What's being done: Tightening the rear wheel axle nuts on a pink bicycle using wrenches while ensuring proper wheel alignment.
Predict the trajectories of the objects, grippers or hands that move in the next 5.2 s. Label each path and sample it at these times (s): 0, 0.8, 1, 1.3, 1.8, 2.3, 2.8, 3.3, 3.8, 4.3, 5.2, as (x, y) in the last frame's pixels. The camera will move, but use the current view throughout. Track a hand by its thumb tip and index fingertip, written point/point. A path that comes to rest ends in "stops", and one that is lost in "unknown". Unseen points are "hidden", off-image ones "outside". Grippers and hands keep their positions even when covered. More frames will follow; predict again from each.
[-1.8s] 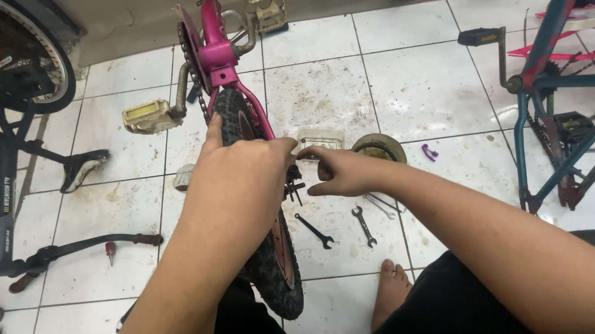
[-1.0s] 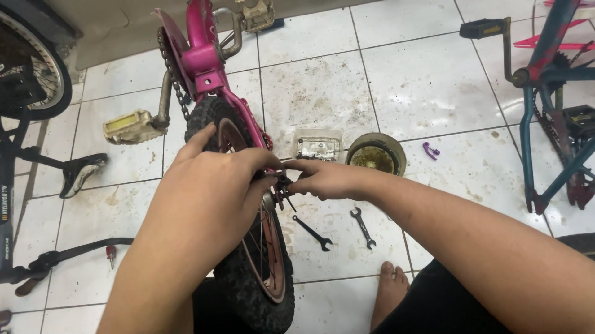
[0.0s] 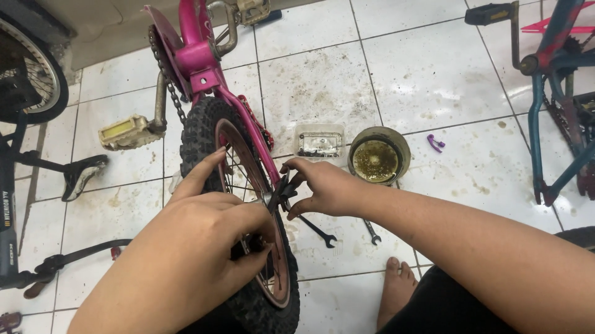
black bicycle kickstand: (274, 202) (278, 157) (279, 146) (282, 139) (286, 153) (284, 154) (291, 157) (299, 185) (305, 238) (310, 239) (300, 238)
left hand: (257, 258)/(261, 251) (256, 135)/(267, 126) (257, 110)/(274, 109) (264, 95)/(279, 106) (266, 120)/(259, 117) (265, 132)/(259, 119) (284, 140)/(275, 129) (315, 218)/(306, 221) (341, 291)/(337, 284) (335, 275)/(327, 261) (302, 275)/(321, 272)
right hand: (294, 221)/(285, 171) (290, 190)/(296, 168) (288, 179)/(292, 176) (294, 177)/(287, 183) (287, 193)/(298, 179) (288, 196)/(296, 178) (290, 207)/(293, 179) (317, 196)/(284, 164) (281, 197)/(278, 183) (288, 221)/(283, 183) (292, 207)/(290, 198)

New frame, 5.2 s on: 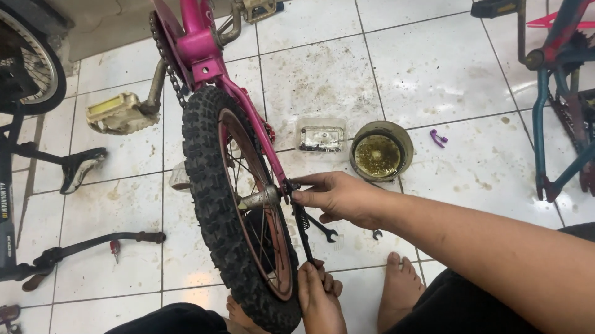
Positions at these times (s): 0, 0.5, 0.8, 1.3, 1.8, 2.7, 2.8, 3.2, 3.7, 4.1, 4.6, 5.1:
black bicycle kickstand: (302, 229) (303, 224) (302, 220) (303, 208) (303, 211) (307, 221) (307, 223) (310, 231) (305, 201) (321, 191) (287, 154) (271, 126)
left hand: (304, 267)/(323, 264) (317, 256)/(319, 244) (317, 247)/(312, 236) (322, 232)/(307, 219) (315, 240)/(330, 234) (315, 245)/(337, 258) (312, 249)/(335, 258) (313, 253)/(330, 252) (314, 258)/(288, 208) (333, 209)/(318, 200) (292, 128)/(277, 138) (260, 86)/(255, 88)
right hand: (295, 196)/(292, 189) (303, 206)/(290, 180) (306, 207)/(289, 174) (306, 210)/(288, 170) (299, 197)/(296, 173) (288, 194)/(290, 189) (294, 209)/(292, 181) (293, 193)/(300, 183) (299, 172)/(300, 185) (304, 167)/(301, 190) (309, 189)/(296, 197) (293, 192)/(297, 184)

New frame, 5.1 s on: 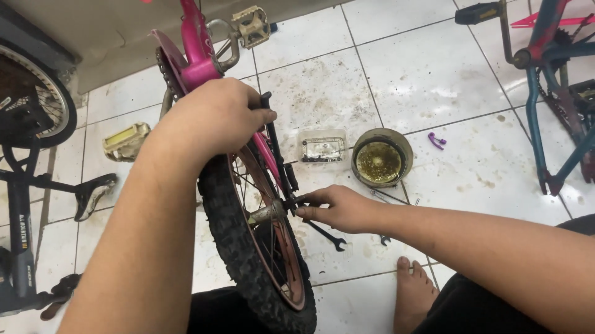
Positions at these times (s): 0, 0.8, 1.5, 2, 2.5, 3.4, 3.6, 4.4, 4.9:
black bicycle kickstand: (276, 150) (287, 154) (296, 172) (315, 213) (315, 232) (324, 237) (322, 237) (308, 228) (309, 226)
left hand: (264, 117)/(259, 118) (284, 114)/(281, 117) (297, 149)/(290, 155) (311, 219)/(318, 206) (316, 260)/(322, 239) (338, 258)/(339, 242) (336, 267)/(340, 243) (326, 273)/(329, 262) (334, 260)/(325, 253)
right hand: (301, 210)/(304, 202) (302, 213)/(309, 216) (306, 222)/(303, 213) (322, 224)/(303, 197) (318, 222)/(306, 196) (323, 212)/(305, 190) (318, 213)/(301, 188) (311, 227)/(307, 181) (317, 229)/(314, 182)

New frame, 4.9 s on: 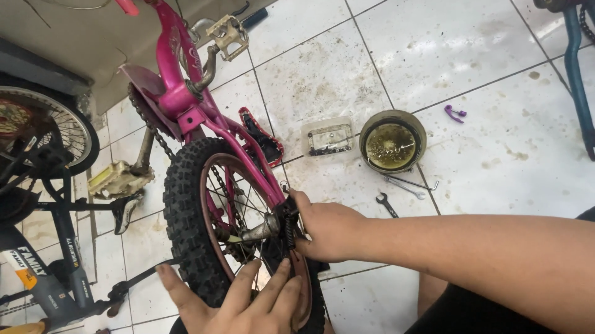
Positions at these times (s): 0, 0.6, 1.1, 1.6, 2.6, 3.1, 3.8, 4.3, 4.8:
black bicycle kickstand: (287, 246) (285, 257) (290, 254) (293, 250) hidden hidden (289, 223) (276, 236) (281, 233)
left hand: (307, 289)/(300, 280) (301, 295)/(292, 282) (299, 282)/(287, 271) (303, 280)/(286, 258) unknown
right hand: (301, 244)/(296, 191) (335, 204)/(307, 198) (308, 215)/(293, 211) (303, 218)/(286, 213) (280, 213)/(278, 217) (281, 209)/(285, 217) (276, 211)/(270, 220) (278, 207)/(282, 214) (278, 208)/(276, 216)

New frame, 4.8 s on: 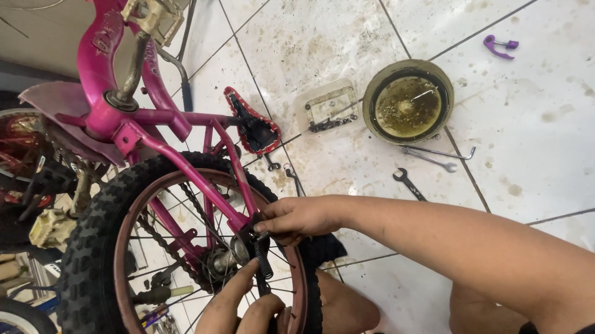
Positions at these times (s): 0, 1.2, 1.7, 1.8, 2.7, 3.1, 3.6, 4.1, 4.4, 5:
black bicycle kickstand: (261, 266) (241, 282) (225, 267) (225, 266) (224, 267) (224, 263) (229, 258) (227, 257) (226, 256) (216, 243)
left hand: (288, 310)/(279, 311) (250, 289)/(249, 269) (235, 275)/(236, 255) (236, 275)/(237, 253) (239, 270)/(242, 257) (243, 268)/(261, 256) (249, 261)/(279, 220) (244, 262)/(256, 249) (245, 262)/(260, 245) (239, 258)/(257, 242)
right hand: (261, 230)/(263, 237) (261, 227)/(262, 235) (262, 229)/(258, 234) (263, 229)/(257, 235) (264, 230)/(257, 235) (265, 229)/(251, 232) (270, 230)/(247, 228) (269, 227)/(260, 231) (263, 224)/(265, 233) (263, 227)/(272, 231)

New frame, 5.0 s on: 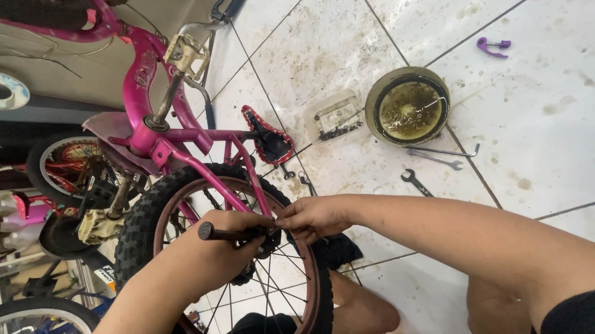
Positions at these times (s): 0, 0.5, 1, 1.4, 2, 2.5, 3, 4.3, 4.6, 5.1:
black bicycle kickstand: (236, 235) (235, 222) (236, 204) (230, 203) (224, 218) (222, 216) (224, 216) (234, 209) (249, 206) (266, 177)
small metal axle nut: (277, 227) (277, 231) (279, 231) (278, 232) (278, 237) (278, 235) (283, 236) (282, 236) (286, 228) (296, 214)
left hand: (256, 247)/(272, 234) (260, 241)/(270, 228) (263, 242)/(272, 224) (259, 241)/(270, 226) (257, 251)/(268, 234) (257, 249)/(267, 231) (259, 252)/(268, 231) (262, 247)/(271, 225) (268, 244)/(275, 219) (282, 230)/(275, 209)
right hand: (279, 226)/(287, 229) (281, 230)/(276, 236) (284, 231)/(282, 235) (286, 232)/(276, 236) (286, 238)/(280, 239) (287, 236)/(280, 237) (292, 214)/(285, 228) (290, 244)/(279, 223) (298, 236)/(286, 217) (309, 222)/(299, 209)

